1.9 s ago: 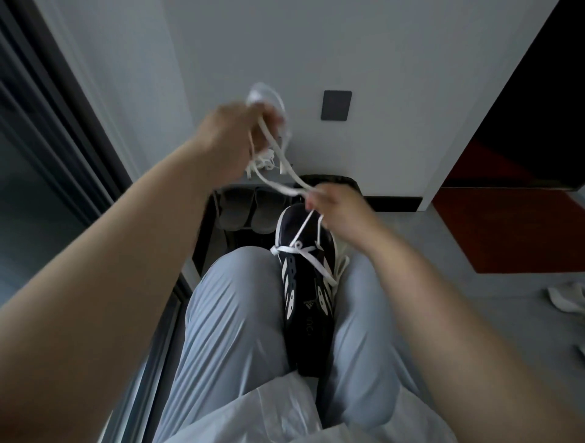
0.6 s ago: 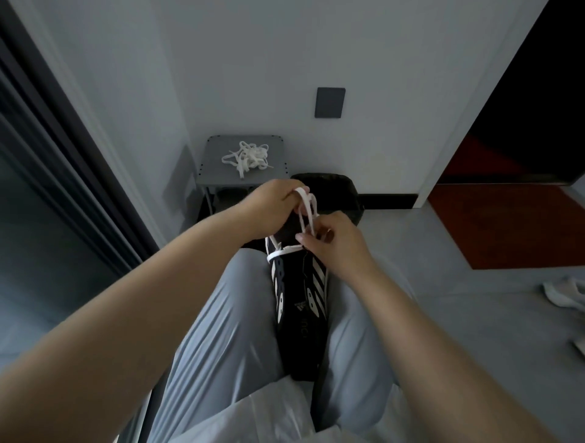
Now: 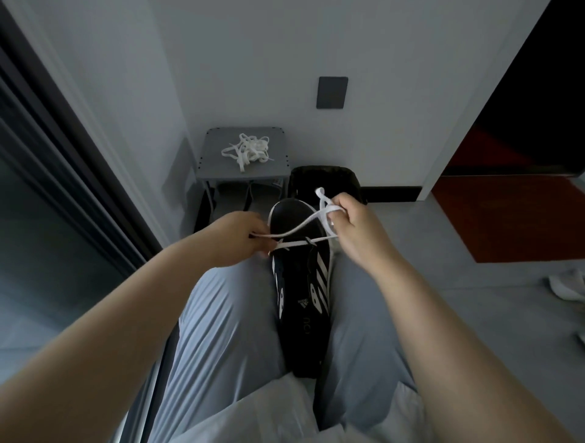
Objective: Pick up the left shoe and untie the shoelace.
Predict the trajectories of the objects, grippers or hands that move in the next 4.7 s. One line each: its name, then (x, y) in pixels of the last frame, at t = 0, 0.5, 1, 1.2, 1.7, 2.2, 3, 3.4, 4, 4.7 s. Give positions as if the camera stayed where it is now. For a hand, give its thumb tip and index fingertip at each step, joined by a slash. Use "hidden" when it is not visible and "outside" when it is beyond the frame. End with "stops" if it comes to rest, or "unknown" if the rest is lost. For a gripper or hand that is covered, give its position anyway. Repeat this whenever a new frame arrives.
white shoelace: (318, 216) (306, 233) (330, 199) (318, 215) (318, 212) (317, 211) (292, 236) (294, 234) (312, 198) (353, 251)
left hand: (275, 243)/(269, 254) (271, 233)/(259, 244) (273, 234)/(268, 245) (273, 236)/(264, 244) (301, 239)/(309, 223) (287, 234)/(270, 219) (269, 236)/(258, 244) (265, 228)/(259, 236) (223, 195)/(230, 197) (278, 267)/(275, 234)
right hand: (332, 207)/(332, 218) (298, 253)/(311, 247) (339, 196)/(341, 202) (308, 244)/(323, 238) (311, 232)/(326, 246) (311, 219)/(314, 224) (279, 236)/(279, 241) (280, 238)/(282, 244) (300, 204)/(304, 183) (309, 291)/(328, 288)

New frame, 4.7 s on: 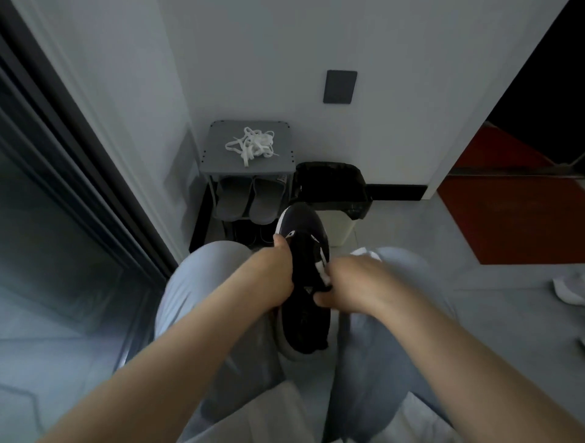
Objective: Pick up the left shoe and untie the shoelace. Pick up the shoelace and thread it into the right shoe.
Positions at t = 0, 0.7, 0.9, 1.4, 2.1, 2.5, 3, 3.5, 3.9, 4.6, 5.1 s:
black sneaker with white stripes: (304, 279) (300, 271) (294, 272) stops
white shoelace: (360, 253) (339, 330) (333, 308) (341, 141) (338, 175) (341, 217) (342, 207) hidden hidden (317, 201) (317, 201)
white shoelace: (252, 145) (252, 145) (252, 145) (252, 145) (252, 145) (252, 145) (252, 145) (252, 145) (253, 142) (286, 178) (258, 179)
left hand: (282, 266)/(279, 233) (281, 233)/(278, 229) (277, 232)/(275, 227) (277, 233)/(275, 228) (287, 228)/(287, 223) (288, 230)/(283, 230) (290, 229)/(289, 226) (285, 226)/(284, 223) (258, 171)/(266, 178) (232, 137)/(232, 131) (251, 150)/(257, 143)
right hand: (313, 293)/(333, 291) (314, 279)/(319, 282) (314, 274)/(316, 276) (338, 108)/(336, 109) (321, 157)/(325, 140) (322, 210)/(331, 219) (337, 185)/(340, 195) (260, 163)/(248, 160) (253, 133)/(253, 133) (354, 185)/(362, 191) (257, 166)/(262, 162)

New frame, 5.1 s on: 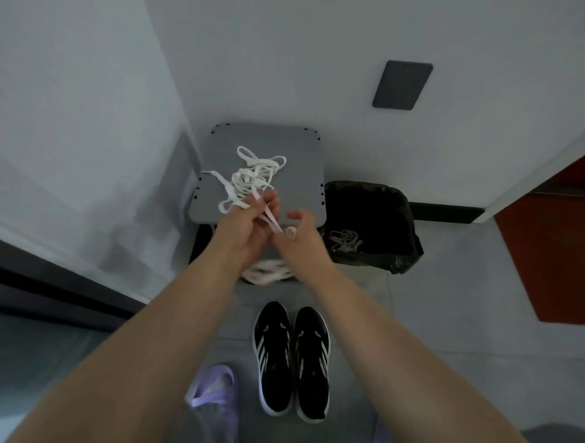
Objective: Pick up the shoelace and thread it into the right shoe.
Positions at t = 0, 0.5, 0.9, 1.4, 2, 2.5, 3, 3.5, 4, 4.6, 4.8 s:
black sneaker with white stripes: (312, 364) (312, 364) (312, 364) (311, 359) (334, 343) outside outside outside stops
white shoelace: (272, 228) (383, 281) (310, 322) (314, 352) (341, 312) (407, 418) outside outside outside outside outside
left hand: (265, 197)/(273, 191) (256, 200)/(270, 209) (324, 328)/(324, 344) (273, 336)/(271, 331) (321, 338)/(296, 349) (309, 410)/(308, 373) outside/(326, 442) outside outside (213, 295)/(232, 325) (223, 302)/(248, 324)
right hand: (272, 230)/(279, 217) (402, 296)/(408, 291) (310, 298)/(306, 317) (316, 363)/(325, 359) (352, 334)/(363, 342) outside outside outside outside outside outside

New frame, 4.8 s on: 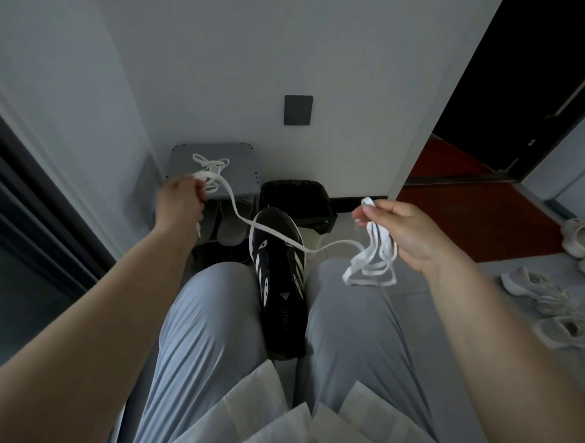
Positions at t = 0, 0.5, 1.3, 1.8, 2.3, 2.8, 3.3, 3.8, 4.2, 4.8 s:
black sneaker with white stripes: (279, 283) (279, 283) (279, 283) (279, 283) (279, 283) (279, 283) (279, 283) (279, 283) (252, 287) (248, 285)
white shoelace: (361, 248) (312, 229) (276, 223) (242, 197) (230, 197) (236, 216) (233, 218) (227, 230) (253, 246) (249, 244)
left hand: (192, 181)/(205, 185) (306, 203)/(318, 211) (268, 199)/(285, 198) (242, 184)/(246, 155) (235, 195)/(240, 173) (227, 237)/(225, 226) (227, 242)/(222, 220) (227, 237)/(233, 227) (222, 239)/(227, 228) (218, 238)/(218, 227)
right hand: (361, 208)/(352, 213) (310, 188)/(312, 213) (297, 208)/(292, 207) (267, 240)/(256, 240) (235, 232)/(237, 237) (231, 231)/(232, 231) (229, 233)/(231, 231) (241, 232)/(238, 235) (234, 256)/(240, 252) (228, 258)/(227, 249)

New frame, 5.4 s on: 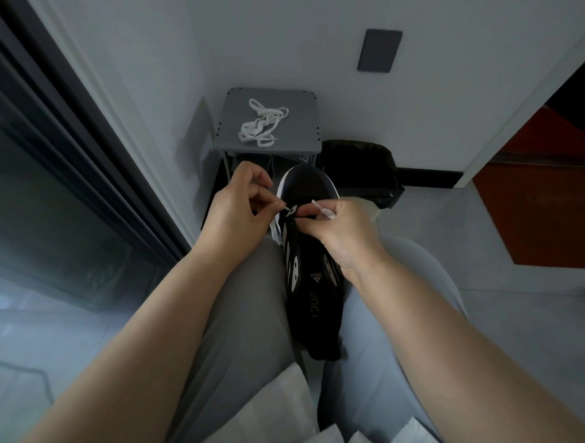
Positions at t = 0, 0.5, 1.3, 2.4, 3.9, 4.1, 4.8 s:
white shoelace: (324, 211) (320, 213) (321, 216) (324, 211) (361, 233) (302, 195) (323, 217)
left hand: (282, 202)/(270, 188) (285, 202)/(272, 188) (289, 203)/(271, 191) (286, 199)/(287, 181) (330, 234)/(331, 233) (307, 198)/(316, 205) (313, 215)/(318, 211)
right hand: (287, 224)/(290, 218) (287, 224)/(291, 219) (291, 212)/(290, 221) (299, 221)/(295, 214) (333, 243)/(340, 251) (348, 191)/(337, 202) (335, 206)/(332, 211)

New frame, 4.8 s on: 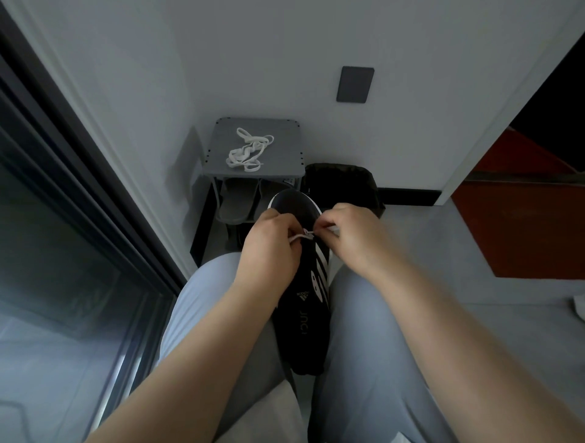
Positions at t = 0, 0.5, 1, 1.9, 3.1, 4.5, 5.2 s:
white shoelace: (303, 236) (302, 230) (301, 229) (299, 228) (296, 233) (310, 220) (284, 228)
left hand: (294, 234)/(299, 230) (301, 229)/(297, 232) (306, 233)/(304, 229) (307, 231)/(306, 229) (295, 237)/(298, 232) (285, 221)/(292, 211) (274, 217)/(283, 213)
right hand: (314, 226)/(312, 230) (317, 223)/(313, 229) (315, 222)/(312, 227) (309, 228)/(311, 229) (303, 234)/(308, 227) (291, 193)/(295, 190) (278, 215)/(269, 205)

